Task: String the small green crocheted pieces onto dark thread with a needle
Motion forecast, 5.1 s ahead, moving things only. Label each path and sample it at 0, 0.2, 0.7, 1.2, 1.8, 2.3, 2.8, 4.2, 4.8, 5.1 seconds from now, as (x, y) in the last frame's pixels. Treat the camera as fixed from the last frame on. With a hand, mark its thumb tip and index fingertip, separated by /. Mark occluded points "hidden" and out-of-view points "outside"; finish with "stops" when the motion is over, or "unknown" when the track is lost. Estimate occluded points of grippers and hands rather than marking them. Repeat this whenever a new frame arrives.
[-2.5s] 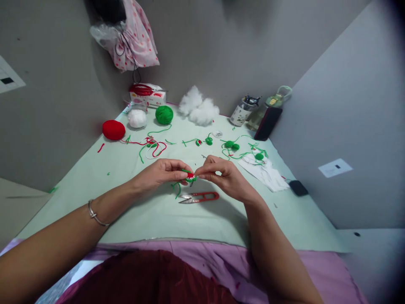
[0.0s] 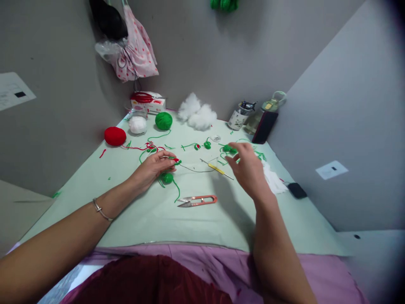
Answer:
small green and red crocheted piece: (177, 161) (176, 160) (177, 161) (178, 161) (178, 161) (178, 160) (180, 164) (172, 137) (199, 152) (199, 152)
orange-handled thread snips: (198, 201) (194, 202) (193, 175) (189, 170) (188, 168) (188, 167) (189, 168) (193, 199) stops
needle with dark thread: (213, 161) (213, 161) (213, 161) (213, 161) (213, 161) (213, 161) (213, 161) (211, 159) (215, 152) (212, 152)
left hand: (177, 161)/(175, 158) (177, 160)/(175, 155) (178, 161)/(178, 158) (178, 162)/(177, 159) (178, 160)/(176, 158) (178, 160)/(176, 158) (182, 167)/(178, 162) (172, 134)/(170, 133) (148, 148)/(151, 146) (147, 150)/(153, 147)
right hand: (225, 158)/(225, 151) (200, 198)/(197, 192) (193, 171)/(189, 183) (186, 172)/(185, 174) (186, 171)/(185, 176) (186, 169)/(186, 176) (185, 170)/(184, 175) (215, 157)/(212, 157) (215, 148)/(212, 150) (212, 151)/(211, 151)

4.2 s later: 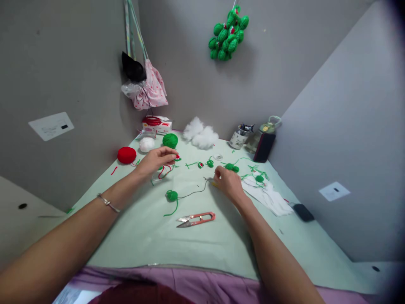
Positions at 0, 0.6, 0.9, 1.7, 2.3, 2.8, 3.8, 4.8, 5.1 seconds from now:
small green and red crocheted piece: (178, 158) (203, 173) stops
small green and red crocheted piece: hidden (155, 165) (157, 166) (146, 149) (189, 177) (191, 182) (180, 171) (185, 182) (187, 182)
needle with dark thread: (214, 178) (216, 173) (214, 173) (219, 166) (191, 185) (210, 181) (254, 159) (193, 184) (193, 188)
left hand: (178, 156)/(177, 154) (155, 167)/(158, 165) (154, 168)/(159, 165) (150, 155)/(151, 148) (192, 177)/(189, 177) (192, 182)/(194, 178) (180, 170)/(180, 168) (188, 179)/(187, 178) (190, 181)/(187, 180)
right hand: (218, 176)/(215, 176) (216, 169)/(215, 171) (214, 172)/(213, 171) (217, 170)/(218, 169) (191, 194)/(193, 197) (214, 170)/(217, 173) (250, 163)/(251, 164) (197, 187)/(192, 190) (196, 189)/(192, 191)

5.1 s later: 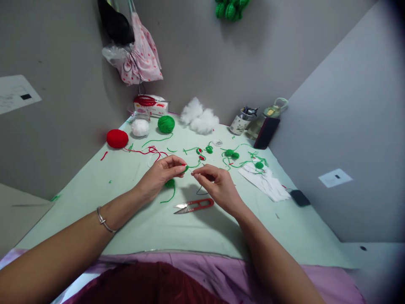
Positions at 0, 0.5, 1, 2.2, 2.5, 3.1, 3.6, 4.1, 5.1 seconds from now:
small green and red crocheted piece: (185, 168) (187, 170) (188, 170) (192, 185) (192, 186) (192, 184) (186, 169) (187, 171) (191, 180)
needle with dark thread: (192, 174) (192, 173) (192, 174) (250, 151) (257, 151) (262, 150) (193, 174) (192, 175) (193, 178)
left hand: (188, 167)/(186, 166) (190, 169)/(190, 167) (190, 169)/(188, 167) (195, 184)/(192, 180) (195, 184)/(192, 180) (195, 183)/(191, 179) (188, 170)/(184, 167) (189, 173)/(184, 170) (192, 181)/(191, 182)
right hand: (195, 175)/(191, 177) (193, 173)/(191, 176) (191, 176)/(190, 176) (251, 143)/(253, 150) (261, 143)/(263, 150) (265, 145)/(267, 149) (196, 176)/(193, 179) (196, 179)/(194, 183) (193, 176)/(193, 179)

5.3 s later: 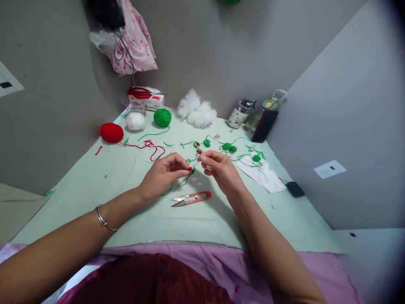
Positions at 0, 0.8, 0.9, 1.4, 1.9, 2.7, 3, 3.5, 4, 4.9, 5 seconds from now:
small green and red crocheted piece: (191, 171) (190, 173) (189, 171) (187, 171) (187, 174) (184, 174) stops
needle with dark thread: (199, 158) (233, 149) (232, 148) (229, 148) (189, 168) (187, 168) (195, 160) (187, 166) stops
right hand: (199, 159)/(200, 161) (235, 145)/(241, 148) (233, 146)/(238, 148) (228, 144)/(233, 149) (191, 169)/(190, 172) (188, 169)/(189, 169) (195, 161)/(195, 166) (190, 168)/(188, 171) (188, 169)/(189, 172) stops

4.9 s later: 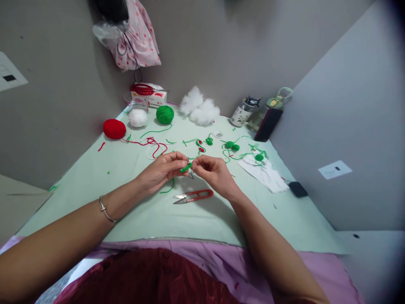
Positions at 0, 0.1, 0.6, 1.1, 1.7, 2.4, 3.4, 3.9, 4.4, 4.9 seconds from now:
small green and red crocheted piece: (186, 168) (186, 168) (186, 168) (186, 167) (183, 164) (182, 159) (177, 154) stops
needle with dark thread: (190, 165) (191, 165) (189, 164) (193, 161) (189, 164) (196, 166) (200, 169) (203, 168) (205, 169) (206, 171)
left hand: (190, 163)/(187, 163) (191, 164)/(188, 164) (191, 163)/(186, 163) (189, 166)/(185, 165) (188, 160)/(183, 161) (184, 156)/(182, 154) (179, 149)/(176, 148) (177, 149)/(175, 147) (176, 149)/(177, 142) (178, 150)/(176, 148)
right hand: (190, 166)/(192, 171) (191, 167)/(193, 172) (191, 163)/(192, 163) (196, 159)/(195, 165) (188, 165)/(189, 168) (195, 164)/(197, 167) (201, 167)/(202, 171) (203, 167)/(205, 171) (204, 167)/(206, 171) (205, 161)/(204, 157)

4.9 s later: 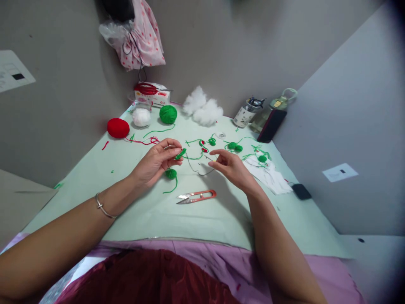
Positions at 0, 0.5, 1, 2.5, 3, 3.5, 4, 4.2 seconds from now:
small green and red crocheted piece: (180, 154) (191, 166) (191, 167) (188, 156) stops
needle with dark thread: (209, 171) (195, 164) stops
left hand: (183, 150)/(180, 148) (194, 163)/(190, 158) (193, 161)/(190, 158) (191, 156)/(188, 159) (191, 157)/(188, 159) (193, 158)/(190, 162) (192, 157)/(187, 156) (192, 157)/(187, 156)
right hand: (209, 162)/(208, 157) (198, 168)/(193, 163) (201, 166)/(196, 166) (202, 164)/(197, 165) (202, 165)/(197, 167) stops

